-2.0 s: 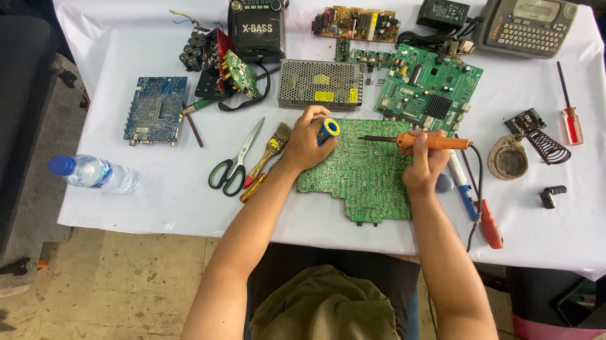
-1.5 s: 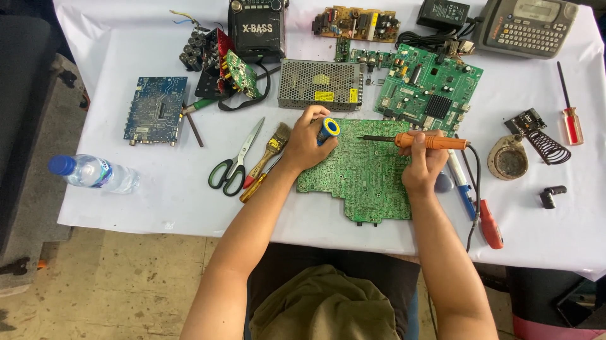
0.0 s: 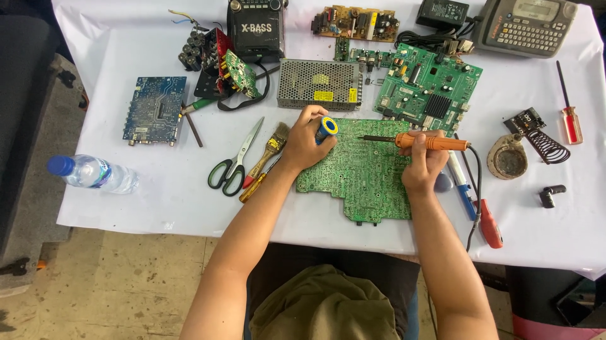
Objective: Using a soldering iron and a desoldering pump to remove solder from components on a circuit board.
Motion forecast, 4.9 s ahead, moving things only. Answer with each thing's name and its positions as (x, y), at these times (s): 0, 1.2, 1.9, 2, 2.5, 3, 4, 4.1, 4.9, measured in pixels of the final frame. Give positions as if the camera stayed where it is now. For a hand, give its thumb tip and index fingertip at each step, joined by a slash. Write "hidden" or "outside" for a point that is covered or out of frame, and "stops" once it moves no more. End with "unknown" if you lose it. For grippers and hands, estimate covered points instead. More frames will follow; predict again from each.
orange soldering iron: (417, 142) (422, 143) (418, 144) (418, 143) (419, 144) (424, 133) (385, 140) (388, 138) (397, 135)
blue and yellow solder wire spool: (326, 128) (334, 139) (329, 130) (329, 130) (327, 129) (325, 124) (338, 141) (340, 143) (336, 130)
left hand: (334, 138)/(329, 131) (339, 146)/(336, 138) (334, 139)/(329, 131) (334, 139)/(329, 131) (334, 137)/(329, 128) (337, 128)/(331, 117) (346, 145)/(342, 150) (347, 150)/(342, 153) (347, 136)/(347, 132)
right hand: (422, 136)/(409, 136) (428, 137)/(413, 138) (424, 138)/(411, 140) (425, 137)/(412, 139) (426, 138)/(412, 139) (423, 136)/(424, 123) (370, 148)/(378, 149) (372, 145)/(378, 148) (384, 142)/(389, 147)

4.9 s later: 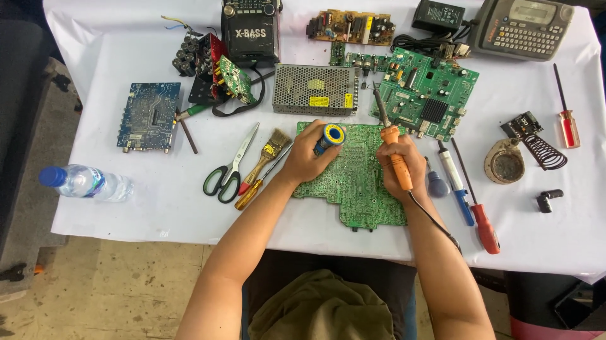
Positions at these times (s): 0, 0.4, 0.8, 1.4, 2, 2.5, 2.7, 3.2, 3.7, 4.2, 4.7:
orange soldering iron: (392, 142) (401, 135) (403, 134) (394, 137) (395, 138) (396, 136) (404, 134) (424, 150) (425, 151) (428, 151) (395, 136)
blue and yellow solder wire spool: (330, 137) (335, 141) (335, 139) (329, 137) (336, 149) (329, 142) (330, 145) (328, 140) (327, 139) (325, 139) (339, 150)
left hand: (341, 143)/(342, 139) (347, 152)/(342, 138) (345, 151)/(341, 137) (339, 146)/(333, 131) (340, 160)/(346, 150) (340, 148)/(337, 141) (340, 151)/(334, 143) (338, 145)/(330, 143) (337, 145)/(329, 142) (332, 144)/(331, 141) (350, 158)/(345, 147)
right hand: (379, 148)/(384, 154) (389, 143)/(392, 147) (390, 143)/(393, 143) (384, 145)/(386, 148) (384, 146)/(386, 149) (388, 146)/(388, 141) (401, 138)/(407, 132) (440, 140)/(422, 148) (441, 143)/(425, 152) (445, 144)/(427, 145) (373, 150)/(384, 146)

